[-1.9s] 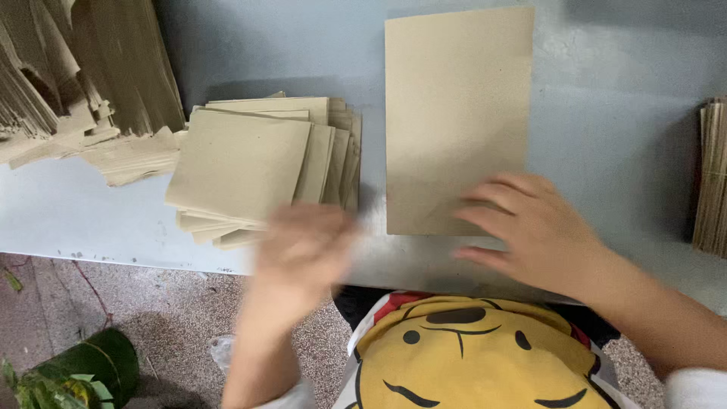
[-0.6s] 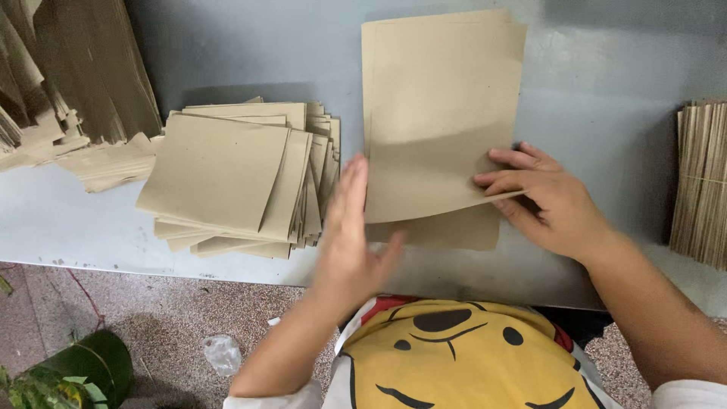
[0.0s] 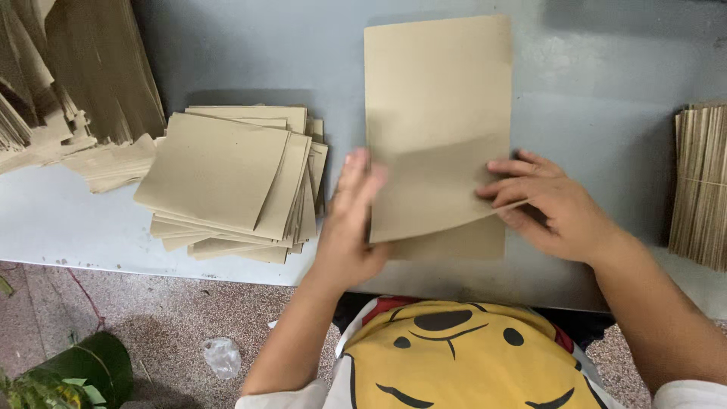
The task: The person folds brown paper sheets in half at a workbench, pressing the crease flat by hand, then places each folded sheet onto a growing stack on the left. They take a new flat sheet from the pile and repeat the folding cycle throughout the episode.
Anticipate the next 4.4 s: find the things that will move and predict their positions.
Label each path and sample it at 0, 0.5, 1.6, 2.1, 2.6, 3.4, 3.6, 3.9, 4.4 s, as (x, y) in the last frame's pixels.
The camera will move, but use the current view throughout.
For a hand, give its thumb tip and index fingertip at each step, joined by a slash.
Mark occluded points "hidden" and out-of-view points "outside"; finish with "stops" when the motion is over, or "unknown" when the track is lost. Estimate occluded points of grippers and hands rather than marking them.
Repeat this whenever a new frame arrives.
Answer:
brown paper sheet: (437, 131) (434, 122) (435, 126) (437, 107) (241, 171) (232, 165) stops
brown paper sheet: (449, 243) (449, 243) (449, 243) (440, 220) (436, 124) (437, 128) (436, 129) (437, 128) (446, 165)
left hand: (378, 233)/(377, 174) (392, 169)/(349, 122) (375, 192)/(371, 151) (411, 179)/(429, 143) (227, 232)/(233, 199) (408, 248)/(407, 230) (406, 245)/(404, 215) (387, 235)/(400, 214) (378, 225)/(397, 199)
right hand: (502, 213)/(500, 206) (496, 152)/(521, 103) (512, 214)/(520, 174) (468, 275)/(467, 206) (444, 245)/(445, 197) (452, 242)/(447, 209) (454, 244)/(449, 210) (473, 236)/(446, 210) (513, 252)/(491, 239)

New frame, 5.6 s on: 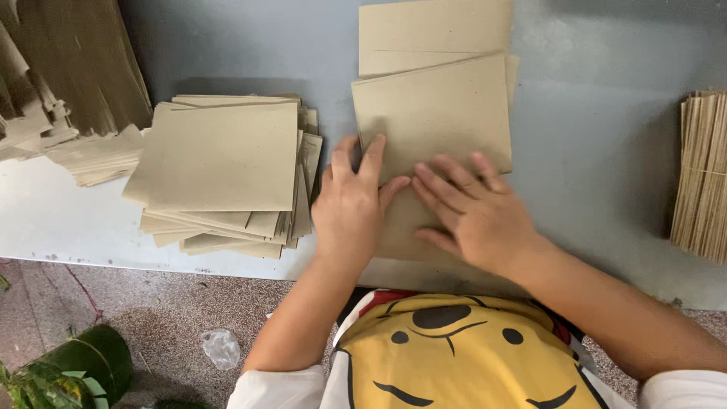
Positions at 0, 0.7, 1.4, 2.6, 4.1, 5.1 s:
brown paper sheet: (434, 119) (436, 133) (233, 156) (233, 156) hidden hidden
brown paper sheet: (409, 227) (414, 219) (425, 172) (406, 137) (247, 153) (241, 144)
brown paper sheet: hidden hidden (436, 45) (436, 45) (436, 45) (448, 139)
left hand: (403, 179)/(379, 142) (384, 184)/(396, 152) (369, 235)/(400, 197) (397, 207)/(404, 179) (211, 226)/(233, 182) (407, 189)/(369, 121)
right hand: (421, 230)/(417, 178) (432, 264)/(428, 217) (485, 253)/(478, 233) (461, 161)/(468, 135) (457, 235)/(452, 206) (521, 129)/(532, 106)

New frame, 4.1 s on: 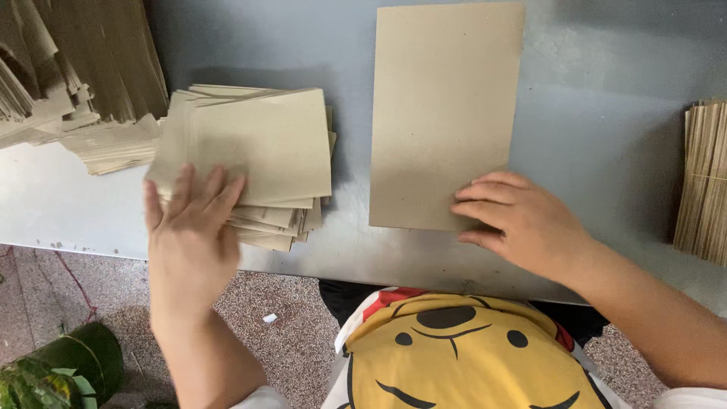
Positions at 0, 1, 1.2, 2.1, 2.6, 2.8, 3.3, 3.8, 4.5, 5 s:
brown paper sheet: (446, 116) (456, 143) (454, 132) (446, 131) (451, 136) (442, 128) (440, 113) (443, 105) (337, 143) (253, 159)
brown paper sheet: hidden (459, 210) (459, 210) (459, 210) (459, 210) (459, 210) (459, 210) (459, 210) (459, 210) (446, 120)
left hand: (219, 220)/(243, 177) (414, 191)/(379, 122) (408, 160)/(366, 96) (410, 175)/(403, 126) (398, 165)/(362, 97) (416, 187)/(430, 165) (403, 184)/(421, 151) (395, 164)/(398, 147) (278, 186)/(277, 176) (202, 211)/(194, 188)
right hand: (463, 238)/(458, 209) (528, 135)/(540, 113) (502, 93)/(511, 68) (488, 112)/(483, 94) (500, 155)/(481, 149) (474, 190)/(453, 156) (463, 173)/(448, 135) (449, 170)/(425, 147) (586, 133)/(589, 126) (453, 246)/(455, 179)

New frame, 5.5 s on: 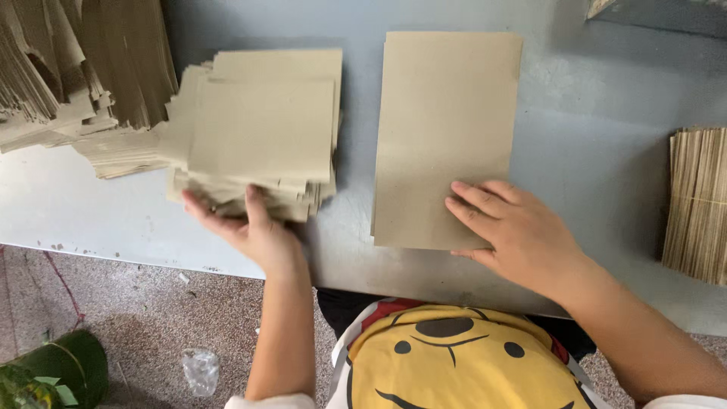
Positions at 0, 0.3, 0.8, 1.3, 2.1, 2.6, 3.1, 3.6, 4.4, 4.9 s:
brown paper sheet: (276, 66) (291, 10) stops
brown paper sheet: (261, 127) (273, 64) stops
brown paper sheet: (446, 139) (446, 139) (450, 143) (451, 147) (459, 157) (454, 158) (447, 167) (434, 144) (428, 134) (460, 171)
stack of folded brown sheets: (252, 139) (255, 121) stops
left hand: (254, 191)/(184, 195) (264, 197)/(179, 214) (389, 270)/(414, 212) (383, 216)/(404, 197) (428, 252)/(410, 207) (383, 227)/(388, 200) (393, 220)/(404, 196) (395, 185)/(354, 124) (392, 171)/(383, 151) (418, 225)/(428, 205)
right hand: (460, 255)/(450, 203) (471, 249)/(451, 202) (499, 245)/(482, 228) (502, 228)/(501, 221) (469, 260)/(479, 206) (453, 271)/(458, 238) (548, 244)/(504, 208) (488, 168)/(510, 127) (441, 205)/(422, 186) (461, 222)/(445, 207)

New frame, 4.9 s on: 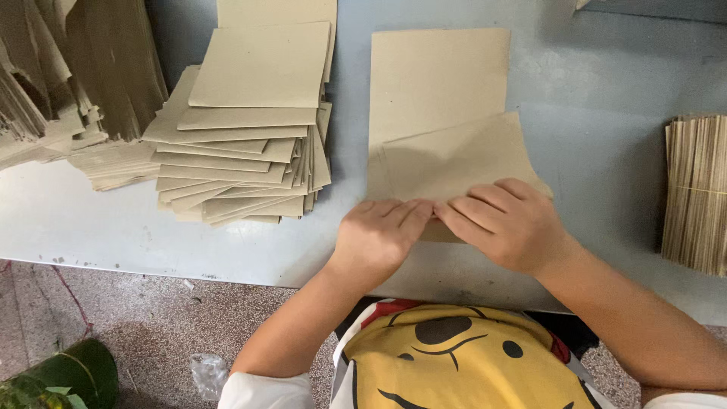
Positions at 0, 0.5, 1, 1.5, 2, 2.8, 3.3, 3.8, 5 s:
brown paper sheet: (454, 168) (458, 190) (476, 270) (394, 248) (254, 83) stops
brown paper sheet: (438, 85) (438, 85) (438, 85) (438, 85) (438, 85) (437, 159) (439, 153) (438, 161) (437, 158)
left hand: (415, 224)/(425, 204) (398, 223)/(414, 195) (439, 236)/(434, 227) (332, 231)/(339, 228) (215, 126)/(215, 122) (374, 232)/(396, 219) (388, 221)/(394, 202) (387, 211)/(393, 201) (382, 213)/(393, 200)
right hand: (458, 219)/(442, 205) (462, 226)/(457, 226) (476, 233)/(472, 218) (529, 248)/(539, 242) (448, 243)/(448, 216) (480, 266)/(478, 252) (500, 209)/(499, 200) (500, 246)/(488, 239) (457, 268)/(443, 231)

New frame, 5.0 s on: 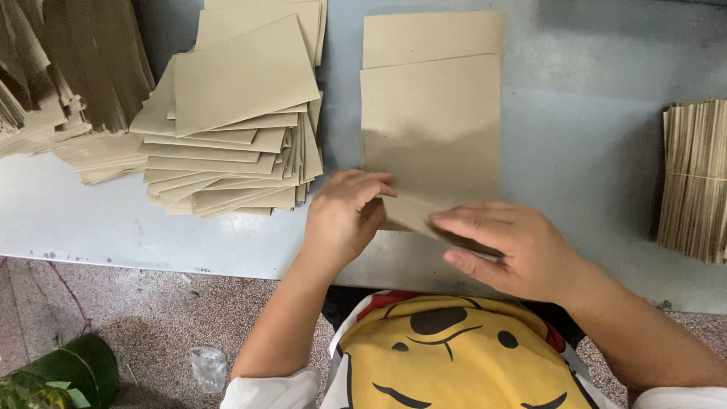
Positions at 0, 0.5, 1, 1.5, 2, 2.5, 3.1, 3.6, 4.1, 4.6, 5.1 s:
brown paper sheet: (432, 148) (432, 148) (436, 150) (427, 129) (428, 123) (427, 122) (429, 121) (431, 115) (378, 102) (246, 57) (246, 57)
brown paper sheet: hidden hidden (430, 223) (430, 223) (430, 223) (430, 223) (430, 223) (421, 217) (434, 150) (433, 111) (476, 115)
pile of flat brown sheets: (431, 123) (431, 123) (431, 123) (431, 123) (431, 123) (431, 123) (431, 123) (431, 123) (431, 123) (431, 123) (475, 120)
left hand: (377, 205)/(388, 191) (376, 209)/(388, 194) (388, 229)/(385, 181) (386, 154)/(340, 108) (388, 130)/(374, 116) (396, 183)/(394, 157) (378, 201)/(376, 167) (387, 170)/(392, 159) (345, 128)/(358, 101) (285, 170)/(273, 141) (433, 232)/(427, 176)
right hand: (452, 259)/(438, 222) (451, 253)/(431, 224) (457, 223)/(457, 212) (491, 155)/(497, 127) (490, 149)/(499, 146) (490, 148)/(496, 142) (486, 193)/(486, 175) (435, 272)/(435, 223) (434, 246)/(441, 196) (429, 233)/(430, 168) (482, 235)/(478, 171)

